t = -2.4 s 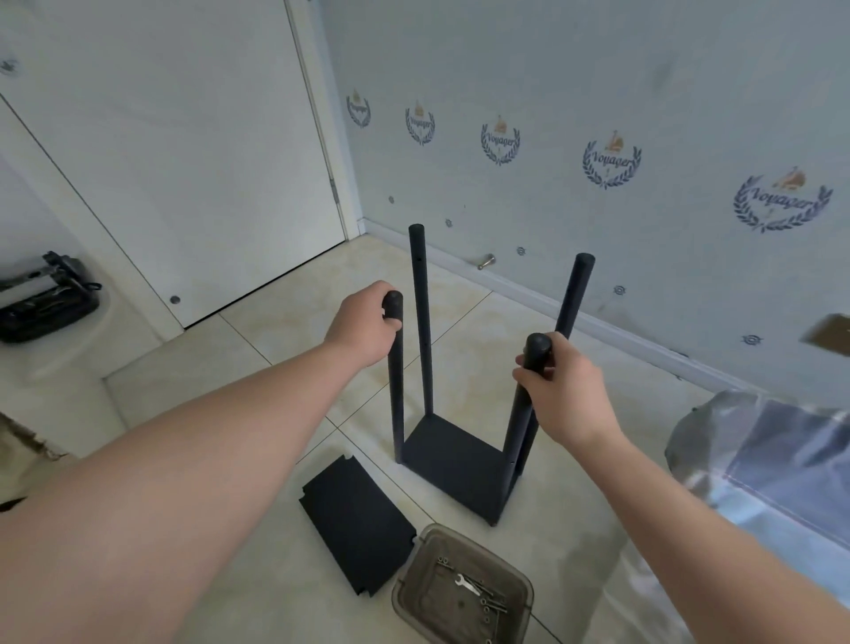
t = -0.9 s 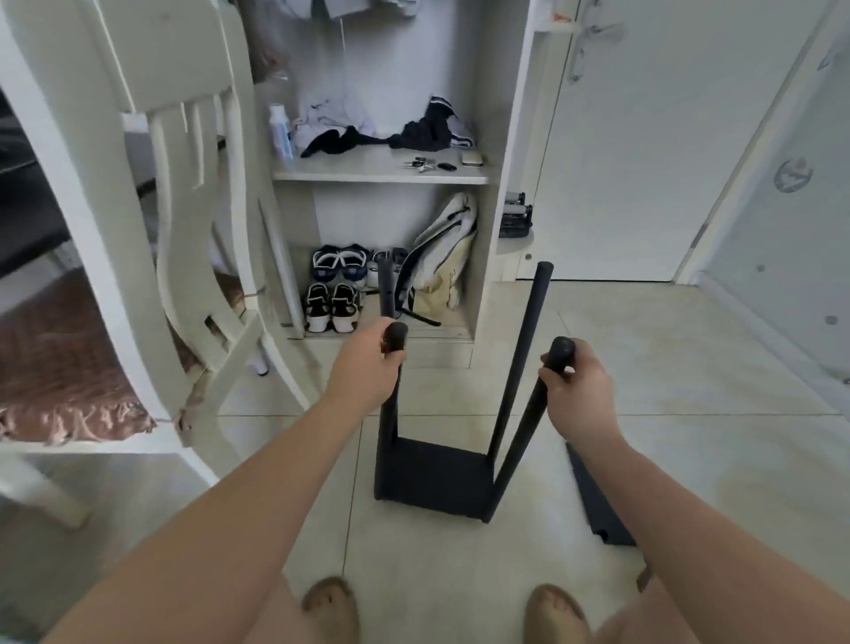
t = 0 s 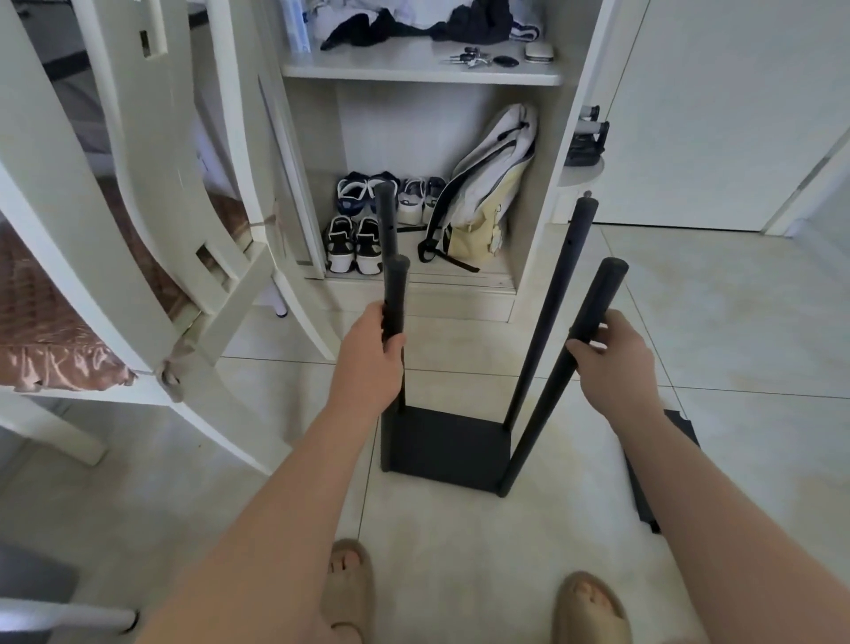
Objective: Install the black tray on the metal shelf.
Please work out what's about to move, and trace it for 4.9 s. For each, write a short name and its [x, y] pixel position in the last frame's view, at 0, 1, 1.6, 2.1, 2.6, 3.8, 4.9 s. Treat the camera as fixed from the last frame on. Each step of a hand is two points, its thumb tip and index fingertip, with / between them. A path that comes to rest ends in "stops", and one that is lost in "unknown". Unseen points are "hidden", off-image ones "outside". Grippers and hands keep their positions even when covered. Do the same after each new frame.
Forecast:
black four-post metal shelf: [465, 385] [459, 418] stops
black tray with notched corners: [657, 471] [657, 471] [657, 471] [658, 470] [677, 449] [793, 161] [507, 136]
left hand: [398, 330]/[396, 306] [551, 478]/[530, 449] [670, 535]/[643, 517] [669, 517]/[666, 510] [674, 474]/[653, 460] [587, 152]/[668, 93] [486, 189]/[501, 188]
right hand: [579, 341]/[582, 319] [681, 441]/[696, 397] [727, 508]/[734, 479] [702, 506]/[709, 500] [745, 471]/[756, 468] outside [609, 215]/[592, 208]

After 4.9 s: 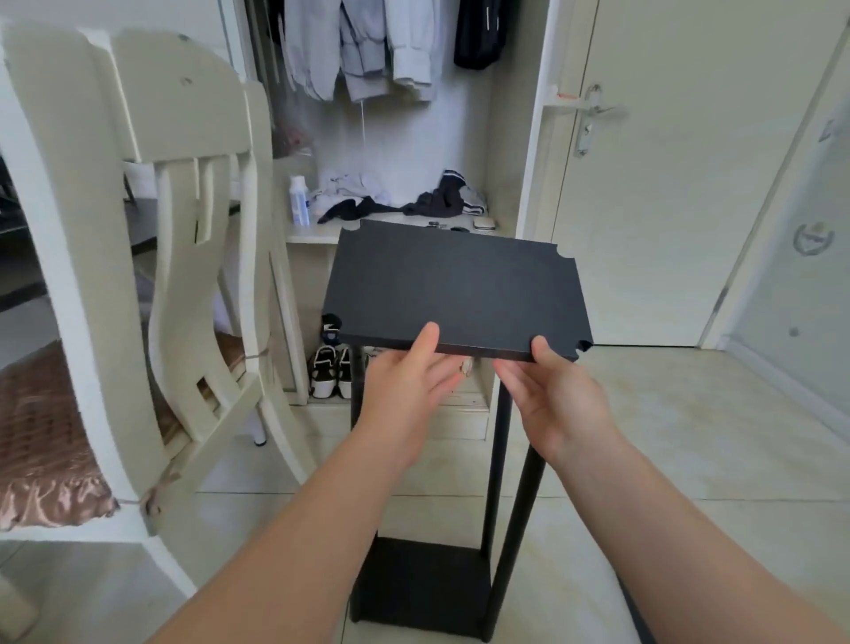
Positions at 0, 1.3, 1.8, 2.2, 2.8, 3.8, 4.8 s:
black tray with notched corners: [457, 289] [466, 345] [430, 356] [419, 359] [428, 363] [446, 372] [423, 427]
left hand: [438, 330]/[449, 329] [439, 373]/[445, 376] [407, 383]/[408, 388] [401, 387]/[398, 392] [414, 389]/[409, 393] [438, 405]/[441, 412] [436, 431]/[432, 421]
right hand: [528, 344]/[517, 339] [527, 376]/[518, 383] [509, 392]/[493, 413] [501, 397]/[482, 412] [508, 407]/[491, 419] [524, 414]/[510, 428] [506, 437]/[506, 454]

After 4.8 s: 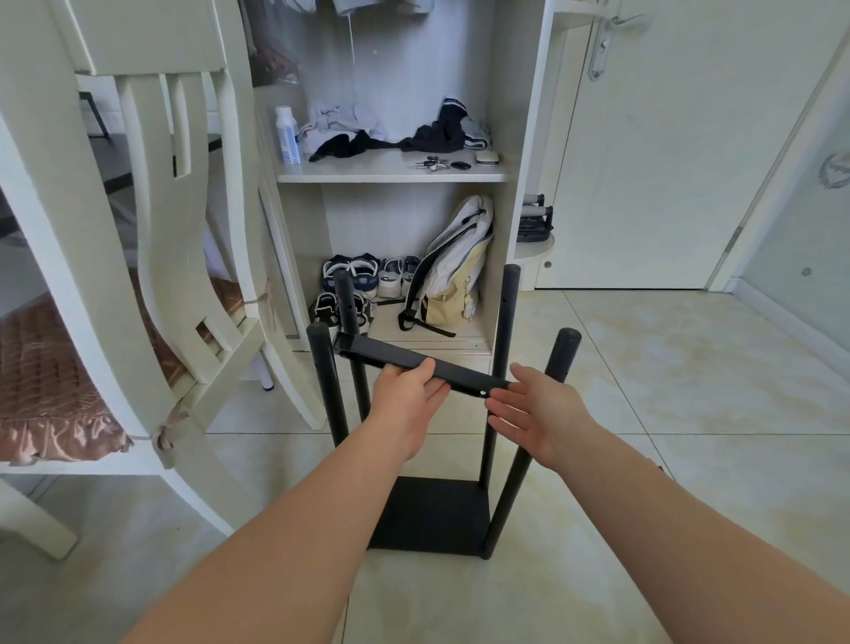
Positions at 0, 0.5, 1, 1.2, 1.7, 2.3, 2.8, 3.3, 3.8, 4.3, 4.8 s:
black four-post metal shelf: [433, 445] [433, 445] [433, 445] [433, 445] [433, 445] [433, 445] [433, 445] [433, 445] [433, 445] [433, 445] [388, 419]
black tray with notched corners: [422, 365] [439, 353] [439, 358] [438, 357] [422, 364] [425, 390] [408, 401] stops
left hand: [435, 366]/[431, 357] [429, 368]/[422, 355] [415, 373]/[407, 379] [412, 374]/[403, 382] [393, 384]/[385, 392] [401, 414]/[401, 425] [396, 431]/[393, 439] [377, 435]/[369, 447] [375, 440]/[376, 448] stops
right hand: [505, 371]/[505, 388] [501, 360]/[489, 383] [493, 380]/[490, 380] [491, 381]/[488, 382] [472, 387]/[466, 392] [469, 415]/[467, 420] [459, 417]/[458, 425] [455, 412]/[452, 418] [454, 412]/[453, 424] [446, 310]/[439, 297] [436, 278]/[427, 242]

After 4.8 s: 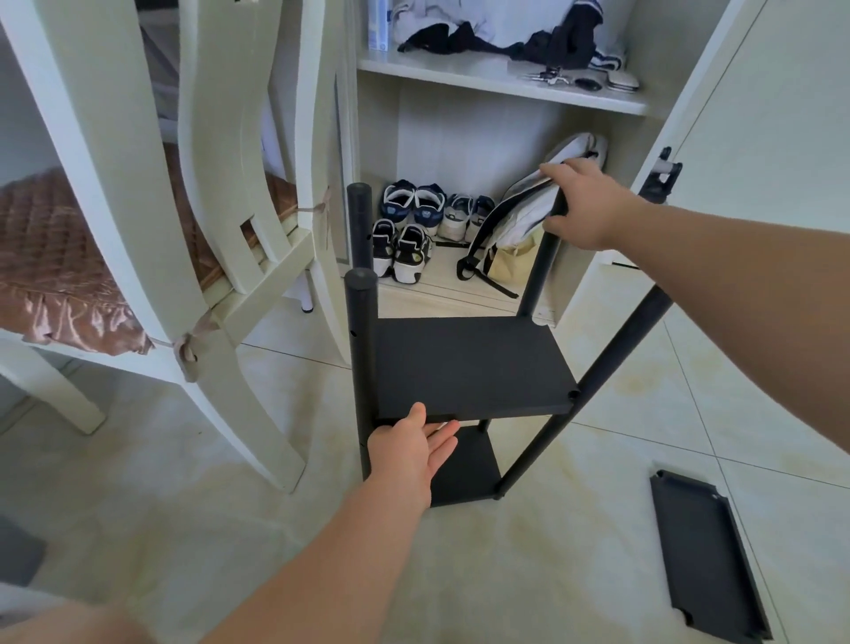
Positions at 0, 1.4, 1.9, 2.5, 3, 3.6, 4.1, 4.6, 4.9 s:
black four-post metal shelf: [458, 392] [499, 430] [496, 427] [495, 457] stops
black tray with notched corners: [471, 368] [499, 388] [493, 381] [490, 376] [491, 379] [488, 394] [486, 402] stops
left hand: [427, 410]/[428, 417] [440, 415]/[437, 417] [438, 409]/[438, 410] [438, 411]/[438, 408] [438, 414]/[437, 411] [433, 430]/[435, 433] [433, 434]/[435, 437] [430, 440]/[433, 443] [412, 434]/[358, 442]
right hand: [549, 221]/[547, 170] [672, 241]/[670, 223] [639, 240]/[637, 222] [726, 372]/[706, 369] [575, 467]/[575, 484] [544, 436]/[540, 447] [538, 441]/[534, 452] [532, 444]/[530, 456] [530, 446]/[529, 456]

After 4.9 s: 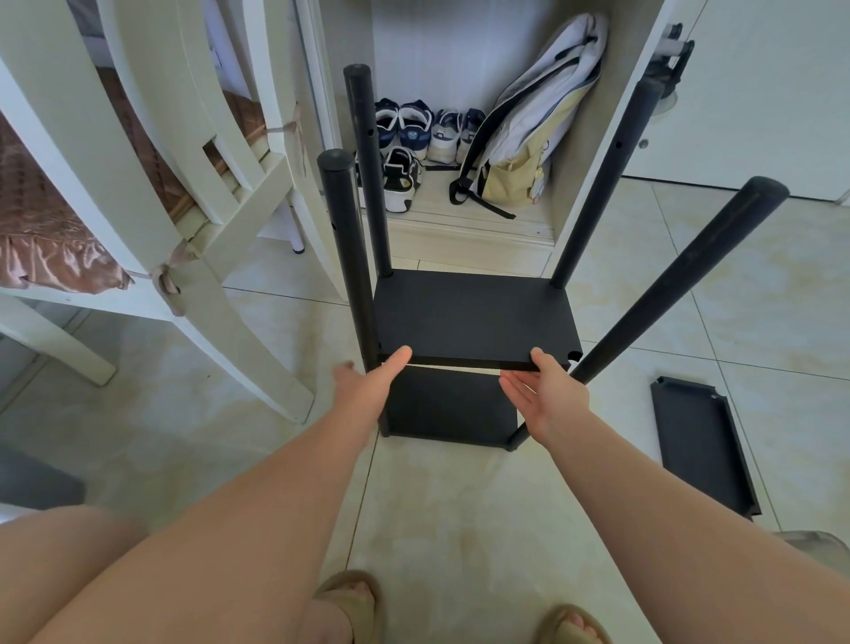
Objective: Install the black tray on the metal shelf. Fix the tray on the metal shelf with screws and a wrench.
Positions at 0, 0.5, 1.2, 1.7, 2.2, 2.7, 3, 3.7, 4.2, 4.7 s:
black four-post metal shelf: [469, 345] [476, 338] [504, 312] [560, 344] [572, 378] [557, 403] [557, 407] [548, 407] [533, 398] [526, 413]
black tray with notched corners: [475, 319] [482, 318] [490, 301] [552, 343] [565, 385] [568, 408] [568, 413] [568, 413] [556, 404] [557, 421]
left hand: [407, 349]/[356, 364] [397, 326]/[398, 309] [458, 284]/[454, 273] [564, 327]/[561, 308] [606, 403]/[602, 367] [609, 402]/[578, 369] [606, 410]/[583, 406] [606, 401]/[594, 414] [591, 387]/[577, 401] [593, 409]/[578, 419]
right hand: [526, 352]/[527, 363] [531, 352]/[529, 361] [563, 349]/[560, 360] [740, 382]/[743, 320] [667, 393]/[659, 363] [668, 442]/[649, 423] [666, 452]/[645, 434] [662, 463]/[644, 457] [647, 448]/[636, 448] [645, 482]/[636, 479]

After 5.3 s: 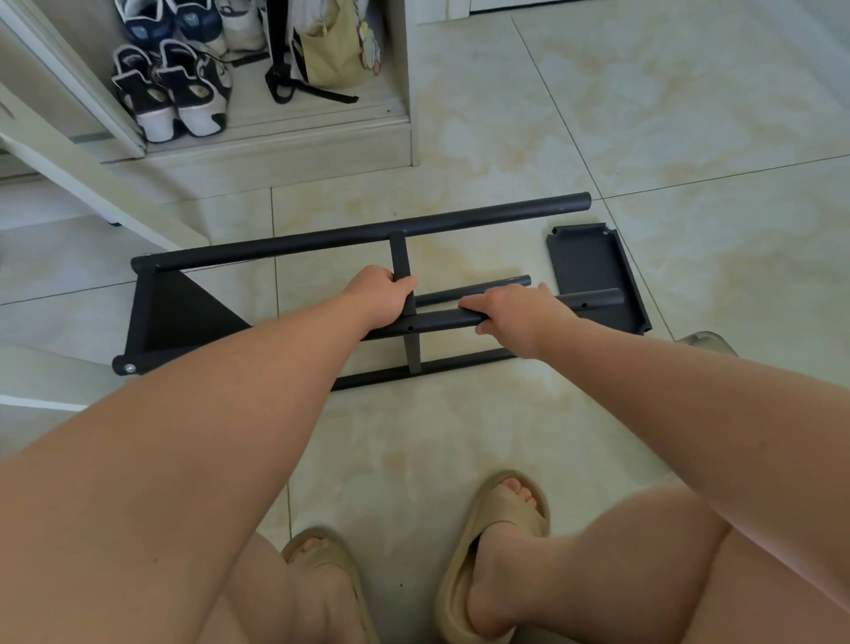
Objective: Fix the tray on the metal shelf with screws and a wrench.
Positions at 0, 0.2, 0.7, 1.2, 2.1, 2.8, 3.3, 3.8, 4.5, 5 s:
translucent plastic box of hardware: [704, 348] [704, 348] [704, 348] [704, 348] [720, 418] [689, 405] [687, 403] [674, 403] stops
silver screw: hidden hidden hidden hidden hidden hidden [651, 387] [623, 336] [408, 325] [413, 322]
left hand: [410, 278]/[405, 305] [400, 283]/[396, 304] [474, 286]/[473, 274] [608, 376]/[599, 364] [641, 397]/[628, 399] [615, 407]/[607, 409] [622, 405]/[600, 398] [539, 392]/[528, 389] [377, 286]/[372, 309] [412, 294]/[401, 321]
right hand: [486, 321]/[471, 316] [485, 320]/[464, 298] [557, 350]/[554, 290] [714, 390]/[688, 348] [682, 415]/[672, 400] [630, 393]/[616, 384] [661, 402]/[660, 402] [638, 346]/[647, 345] [419, 331]/[423, 334] [424, 323]/[421, 326]

